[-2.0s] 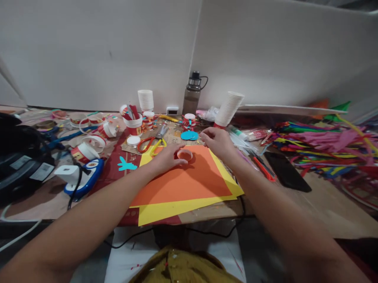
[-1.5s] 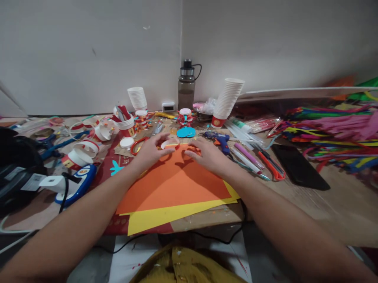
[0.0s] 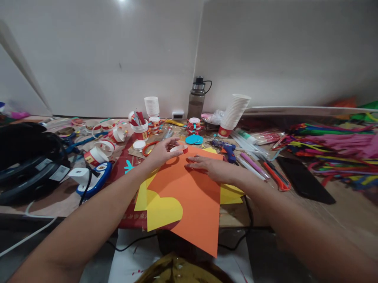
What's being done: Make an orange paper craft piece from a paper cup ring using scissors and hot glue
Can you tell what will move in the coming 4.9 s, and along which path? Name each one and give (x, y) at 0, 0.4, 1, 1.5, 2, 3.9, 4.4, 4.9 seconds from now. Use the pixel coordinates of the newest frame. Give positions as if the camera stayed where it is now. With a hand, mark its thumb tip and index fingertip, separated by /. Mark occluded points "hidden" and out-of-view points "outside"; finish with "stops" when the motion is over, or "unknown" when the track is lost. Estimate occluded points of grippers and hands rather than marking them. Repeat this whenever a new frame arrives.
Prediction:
paper cup ring: (178, 147) (179, 151) (183, 155) (184, 163) (185, 156) (151, 126) (161, 131) (165, 142)
orange paper sheet: (190, 193) (193, 195) (190, 182) (194, 188) (192, 191) (180, 194) stops
red and yellow handled scissors: (157, 141) (157, 141) (157, 141) (157, 141) (157, 141) hidden (195, 160) (190, 159)
left hand: (184, 152)/(181, 140) (184, 152)/(181, 142) (189, 160)/(186, 145) (192, 165)/(188, 151) (190, 159)/(186, 145) (157, 122)/(152, 117) (166, 131)/(159, 124) (172, 142)/(164, 138)
right hand: (202, 172)/(186, 168) (193, 181)/(186, 166) (191, 162)/(183, 159) (189, 177)/(189, 161) (189, 181)/(185, 163) unknown

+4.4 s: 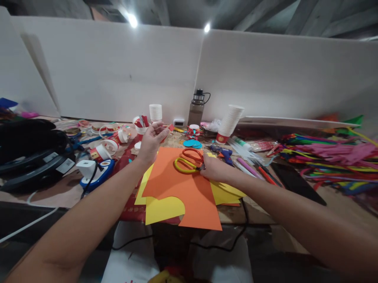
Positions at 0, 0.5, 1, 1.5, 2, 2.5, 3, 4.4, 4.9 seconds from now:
paper cup ring: (165, 130) (167, 143) (166, 143) (161, 141) (162, 141) (156, 137) (176, 144) (203, 188) (200, 188)
red and yellow handled scissors: (194, 163) (189, 161) (195, 162) (190, 149) (191, 147) (186, 145) (190, 148) (187, 151) (186, 150)
left hand: (169, 129)/(164, 124) (173, 143)/(166, 139) (173, 143)/(166, 140) (167, 141)/(161, 138) (169, 142)/(162, 140) (164, 139)/(157, 137) (183, 147)/(181, 138) (198, 191)/(206, 174) (190, 162)/(190, 163)
right hand: (202, 171)/(202, 163) (196, 168)/(198, 169) (202, 167)/(205, 166) (194, 159)/(195, 160) (196, 157)/(198, 159) (192, 154)/(194, 157) (196, 154)/(196, 149) (194, 154)/(191, 150) (194, 158)/(193, 151)

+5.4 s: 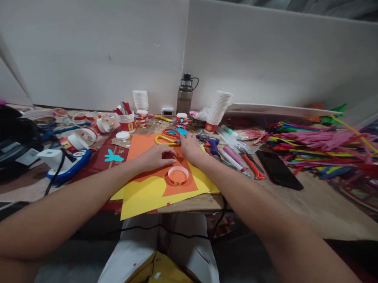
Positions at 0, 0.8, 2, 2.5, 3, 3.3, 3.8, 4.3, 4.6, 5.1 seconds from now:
red and yellow handled scissors: (171, 139) (174, 136) (176, 136) (176, 124) (184, 114) (179, 118) (175, 120) (176, 114) (207, 123) (242, 151)
left hand: (175, 161)/(176, 157) (172, 160)/(172, 155) (177, 167)/(182, 161) (176, 168)/(182, 162) (176, 168)/(181, 162) (177, 167)/(182, 163) (178, 168)/(182, 163) (180, 169)/(183, 163) (177, 170)/(183, 164) (173, 178)/(182, 165)
right hand: (184, 144)/(182, 139) (187, 138)/(183, 136) (188, 140)/(185, 138) (189, 134)/(190, 124) (189, 125)/(184, 129) (183, 126)/(182, 135) (180, 127)/(178, 137) (185, 123)/(184, 133) (214, 126)/(213, 136) (245, 160)/(249, 157)

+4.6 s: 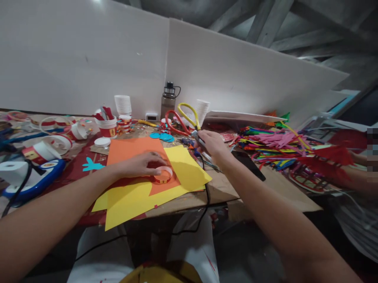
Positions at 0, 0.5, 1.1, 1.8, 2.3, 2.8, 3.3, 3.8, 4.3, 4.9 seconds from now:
orange paper sheet: (141, 152) (141, 152) (141, 152) (141, 152) (141, 152) (141, 152) (140, 153) (142, 152) (142, 151) (149, 151)
red and yellow handled scissors: (189, 127) (219, 151) (220, 156) (222, 159) stops
left hand: (163, 172)/(168, 166) (159, 180)/(168, 167) (159, 180)/(167, 168) (155, 180)/(164, 167) (160, 176)/(166, 167) (160, 182)/(167, 168) (160, 183)/(165, 168) stops
right hand: (195, 130)/(195, 139) (222, 159)/(226, 156) (224, 161)/(228, 158) (167, 147)/(167, 152) (165, 150)/(166, 156) (165, 152)/(166, 157) (158, 151)/(161, 146) (155, 147)/(161, 147) (157, 144)/(159, 146) (165, 143)/(167, 146)

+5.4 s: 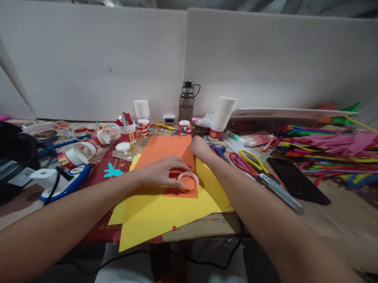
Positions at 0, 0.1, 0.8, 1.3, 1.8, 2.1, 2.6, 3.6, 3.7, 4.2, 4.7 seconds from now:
left hand: (188, 190)/(193, 174) (187, 188)/(191, 173) (183, 191)/(185, 173) (178, 174)/(181, 164) (180, 195)/(184, 173) (179, 193)/(183, 172) (179, 193)/(183, 171) (179, 195)/(184, 171) (180, 195)/(184, 172) (180, 195)/(183, 172) (179, 191)/(185, 168)
right hand: (190, 147)/(191, 143) (191, 146)/(191, 141) (187, 144)/(184, 140) (184, 148)/(182, 146) (184, 150)/(181, 149) (184, 151)/(181, 149) (184, 152)/(181, 150) (184, 151)/(180, 151) (184, 152)/(180, 151) (184, 151)/(180, 151) (186, 147)/(182, 146)

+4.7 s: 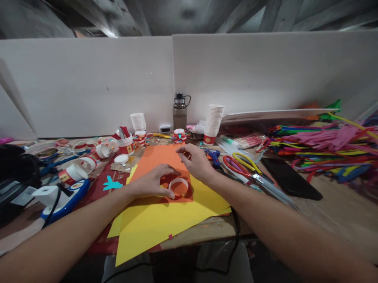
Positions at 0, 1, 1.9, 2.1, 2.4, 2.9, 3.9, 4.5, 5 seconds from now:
left hand: (176, 197)/(181, 174) (177, 198)/(181, 180) (177, 186)/(180, 180) (176, 199)/(182, 181) (175, 198)/(180, 181) (172, 184)/(179, 176) (171, 198)/(178, 182) (172, 177)/(177, 179) (170, 198)/(178, 182)

